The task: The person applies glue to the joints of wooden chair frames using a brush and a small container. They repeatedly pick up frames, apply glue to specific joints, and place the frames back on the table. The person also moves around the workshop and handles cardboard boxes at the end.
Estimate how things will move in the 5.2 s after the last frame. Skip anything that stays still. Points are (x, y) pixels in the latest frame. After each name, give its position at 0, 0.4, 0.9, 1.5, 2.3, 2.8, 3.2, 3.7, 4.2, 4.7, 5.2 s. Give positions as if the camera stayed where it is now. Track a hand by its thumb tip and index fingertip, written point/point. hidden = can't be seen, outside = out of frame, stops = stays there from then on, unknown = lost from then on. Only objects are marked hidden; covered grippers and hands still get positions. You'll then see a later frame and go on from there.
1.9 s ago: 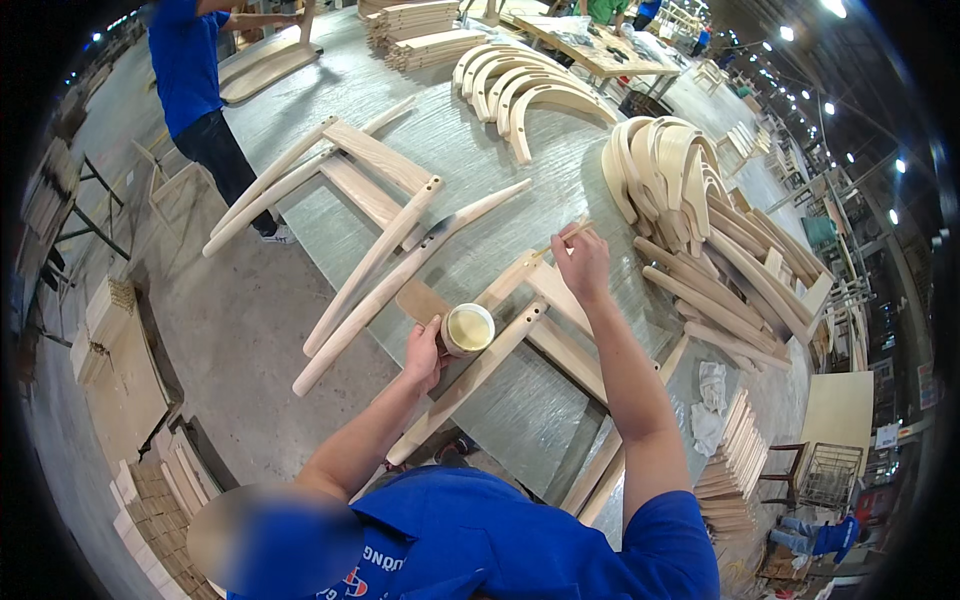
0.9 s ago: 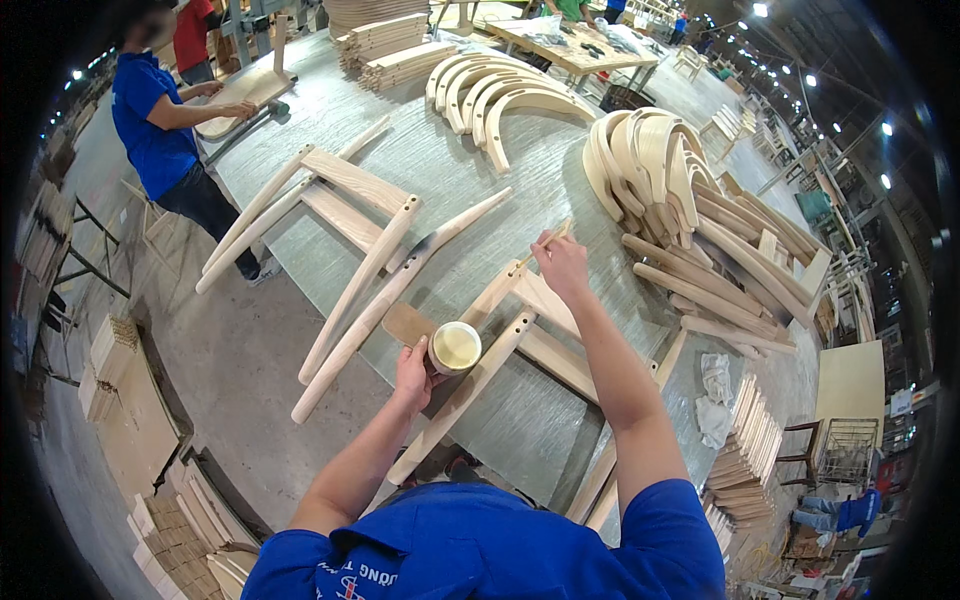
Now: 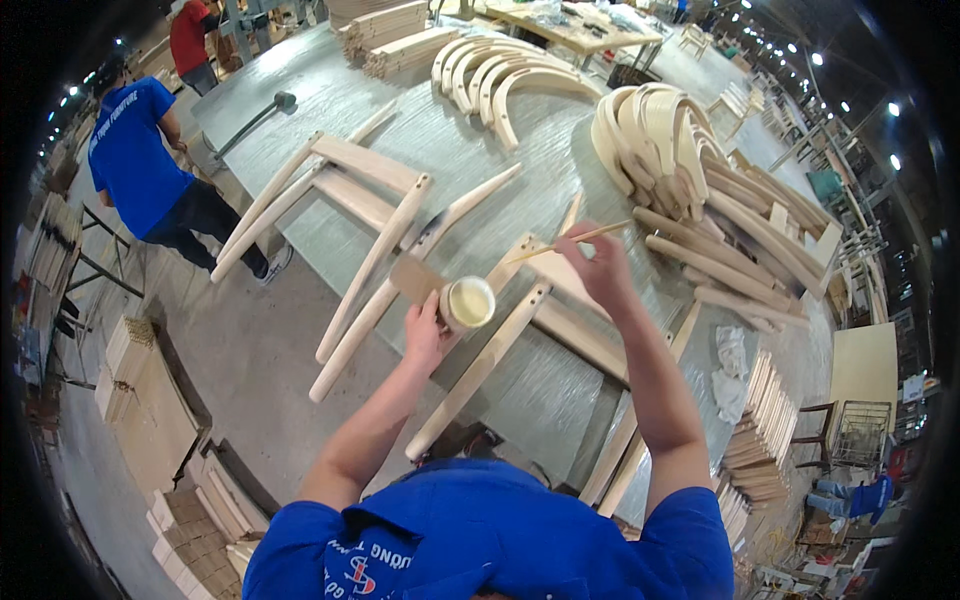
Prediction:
small glue cup with brown tab: (466, 304) (489, 298) (519, 293) (500, 352) (506, 361) (504, 362) (504, 360) (504, 360) (506, 332) (553, 331) (626, 353)
thin wooden glue brush: (567, 243) (569, 293) (583, 313) (589, 284) (576, 275) (570, 279) (571, 269) (560, 273) (576, 311) (624, 364) (711, 368)
left hand: (432, 293)/(441, 295) (452, 280)/(462, 277) (486, 279)/(493, 282) (472, 333)/(478, 338) (478, 341)/(483, 346) (476, 344)/(482, 346) (477, 342)/(483, 346) (477, 342)/(481, 347) (473, 314)/(482, 312) (522, 313)/(529, 313) (604, 337)/(603, 339)
right hand: (556, 246)/(560, 242) (575, 284)/(573, 287) (598, 307)/(594, 323) (585, 284)/(587, 287) (572, 274)/(576, 277) (565, 278)/(569, 277) (558, 273)/(561, 276) (551, 280)/(555, 281) (571, 309)/(573, 316) (642, 369)/(639, 369) (720, 365)/(717, 366)

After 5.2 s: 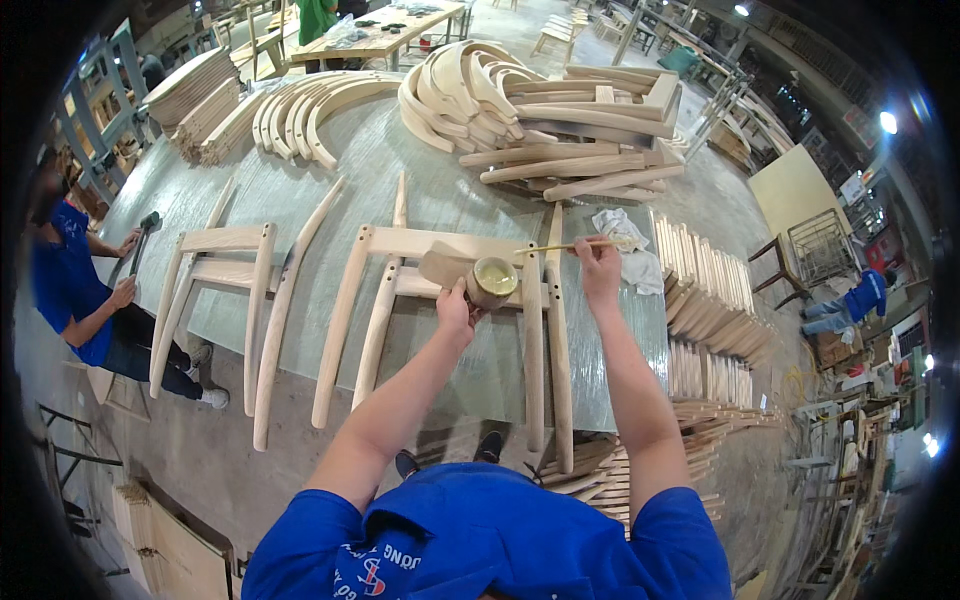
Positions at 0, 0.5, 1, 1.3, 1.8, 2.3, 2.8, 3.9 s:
small glue cup with brown tab: (492, 280) (483, 343) (476, 356) (475, 360) (472, 365) (465, 351) (506, 302) (513, 333)
thin wooden glue brush: (570, 246) (558, 228) (557, 223) (548, 224) (549, 221) (544, 235) (566, 282) (589, 266)
left hand: (462, 277)/(465, 280) (450, 340)/(453, 341) (445, 353)/(450, 352) (443, 356)/(448, 357) (437, 359)/(444, 360) (429, 346)/(435, 344) (462, 292)/(467, 287) (478, 326)/(480, 328)
right hand: (576, 239)/(576, 242) (553, 227)/(559, 226) (551, 222)/(556, 222) (540, 225)/(544, 225) (541, 230)/(546, 230) (541, 245)/(548, 243) (569, 268)/(568, 276) (586, 266)/(591, 266)

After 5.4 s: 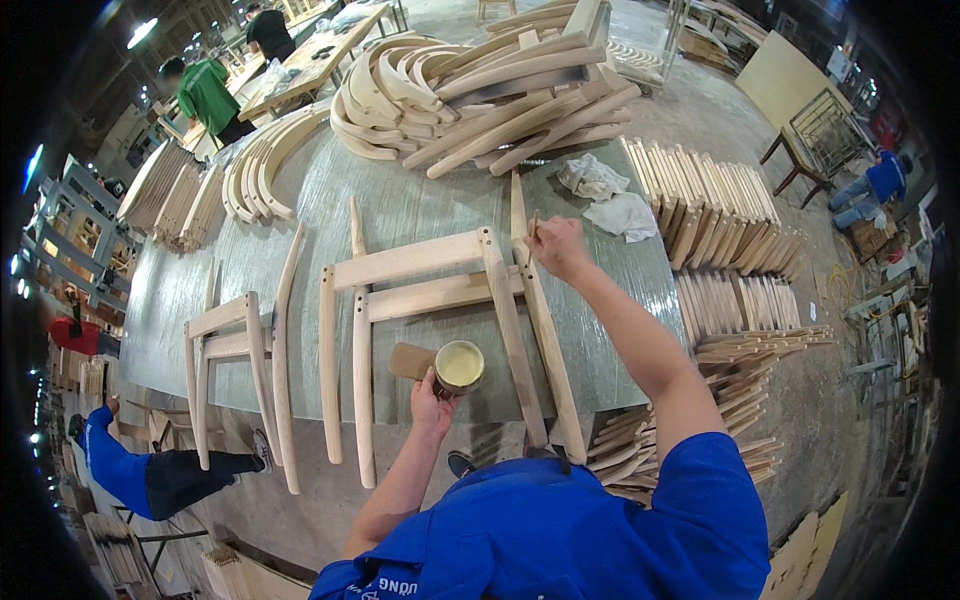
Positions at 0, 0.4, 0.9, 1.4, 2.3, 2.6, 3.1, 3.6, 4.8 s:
small glue cup with brown tab: (458, 367) (455, 373) (478, 330) (634, 255) stops
thin wooden glue brush: (533, 237) (529, 245) (575, 260) (656, 314) (632, 307) stops
stacked pair of chair frames, dark-stained leg: (225, 333) (225, 333) (225, 333) (225, 333) (225, 333) (220, 343) (198, 356) (198, 351) (168, 345)
left hand: (429, 368)/(436, 366) (429, 371)/(436, 368) (446, 328)/(454, 322) (615, 236)/(613, 246) (299, 429)/(282, 427) (285, 443)/(268, 443) (240, 441)/(240, 441) (219, 420)/(219, 428) (346, 444)/(374, 445)
right hand: (527, 240)/(533, 238) (523, 249)/(536, 249) (577, 263)/(573, 259) (654, 338)/(654, 319) (623, 345)/(630, 321) (537, 329)/(541, 305) (450, 339)/(449, 316) (433, 357)/(427, 337) (575, 369)/(597, 355)

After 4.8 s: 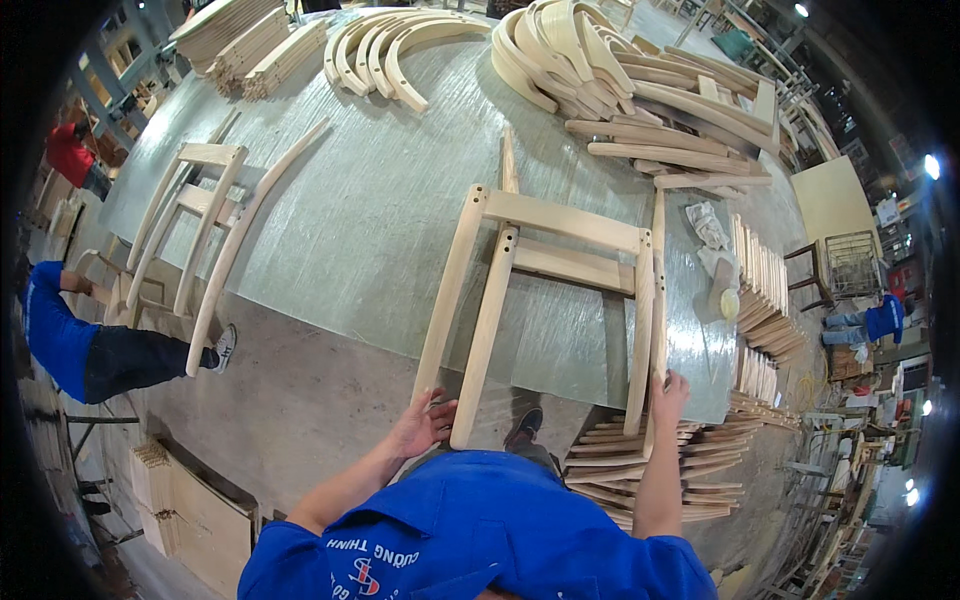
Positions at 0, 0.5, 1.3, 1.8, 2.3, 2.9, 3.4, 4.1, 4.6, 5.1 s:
stacked pair of pale chair frames: (567, 246) (528, 240) (341, 229) (341, 229) (341, 229) (341, 229) (341, 229) (341, 229) (362, 199) (381, 185)
H-shaped long-legged chair back frame: hidden hidden hidden hidden (653, 520) outside (777, 543) (601, 338) (594, 311) (597, 311)
left hand: (426, 389)/(449, 395) (419, 407)/(423, 411) (372, 422)/(367, 421) (497, 402)/(491, 396) (599, 462)/(595, 451) (665, 502)/(673, 488) (643, 477)/(639, 458) (481, 403)/(465, 387) (417, 320)/(392, 306) (415, 302)/(390, 280)
right hand: (659, 376)/(674, 371) (620, 363)/(632, 363) (563, 386)/(564, 378) (688, 524)/(693, 523) (649, 517)/(647, 516) (825, 568)/(815, 565) unknown

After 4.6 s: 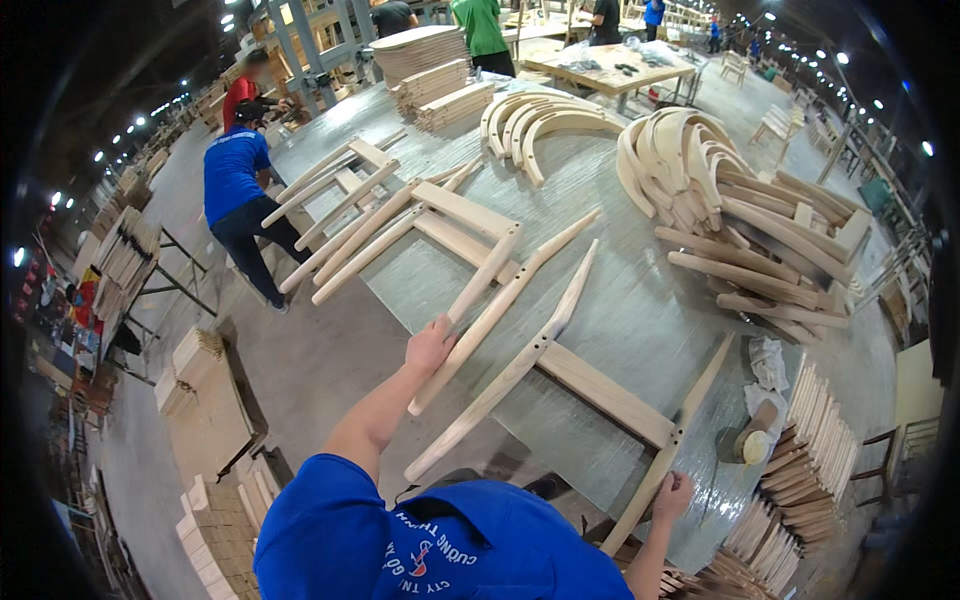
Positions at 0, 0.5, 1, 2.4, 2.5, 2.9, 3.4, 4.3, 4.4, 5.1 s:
thin wooden glue brush: (728, 492) (728, 492) (728, 492) (728, 492) (728, 492) (728, 492) (728, 492) (728, 492) (728, 492) (752, 494)
H-shaped long-legged chair back frame: (605, 394) (629, 376) stops
U-shaped wooden chair front frame: hidden hidden (754, 266) (827, 72) (807, 52) (652, 44) (624, 335) (636, 336) stops
left hand: (457, 336)/(445, 317) (462, 321)/(451, 296) (705, 255)/(711, 238) (798, 94)/(802, 120) (794, 79)/(800, 102) (643, 23)/(678, 69) (522, 326)/(515, 327) (561, 332)/(562, 307) (626, 350)/(630, 335) (752, 434)/(745, 434)
right hand: (672, 474)/(674, 474) (675, 470)/(677, 472) (672, 470)/(673, 475) (663, 470)/(663, 477) (663, 469)/(663, 475) (715, 461)/(708, 462) (650, 491)/(678, 475) (672, 487)/(679, 480) (694, 498)/(693, 488) (737, 519)/(740, 509)

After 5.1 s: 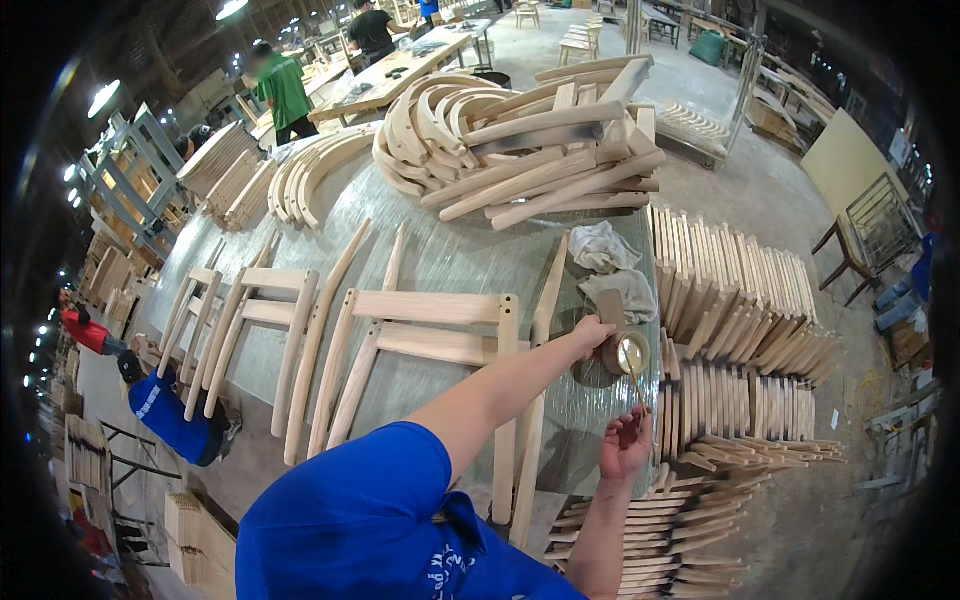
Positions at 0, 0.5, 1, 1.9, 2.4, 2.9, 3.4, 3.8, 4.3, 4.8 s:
small glue cup with brown tab: (627, 354) (407, 381) (293, 413) (298, 346) (322, 334) (311, 374) (310, 376) (314, 376) (313, 377) (297, 351)
thin wooden glue brush: (638, 387) (468, 391) (310, 391) (367, 332) (352, 270) (328, 274) (335, 270) (337, 268) (325, 280) (328, 272)
left hand: (619, 325)/(614, 329) (418, 341)/(449, 352) (303, 387)/(326, 383) (304, 337)/(327, 326) (323, 332)/(343, 322) (317, 371)/(337, 360) (318, 371)/(338, 362) (318, 372)/(340, 363) (317, 372)/(338, 364) (300, 345)/(317, 338)
right hand: (652, 417)/(646, 406) (494, 385)/(491, 381) (324, 374)/(334, 382) (386, 318)/(389, 332) (362, 262)/(367, 265) (334, 276)/(341, 275) (341, 270)/(349, 269) (341, 273)/(348, 272) (331, 282)/(340, 281) (336, 259)/(343, 266)

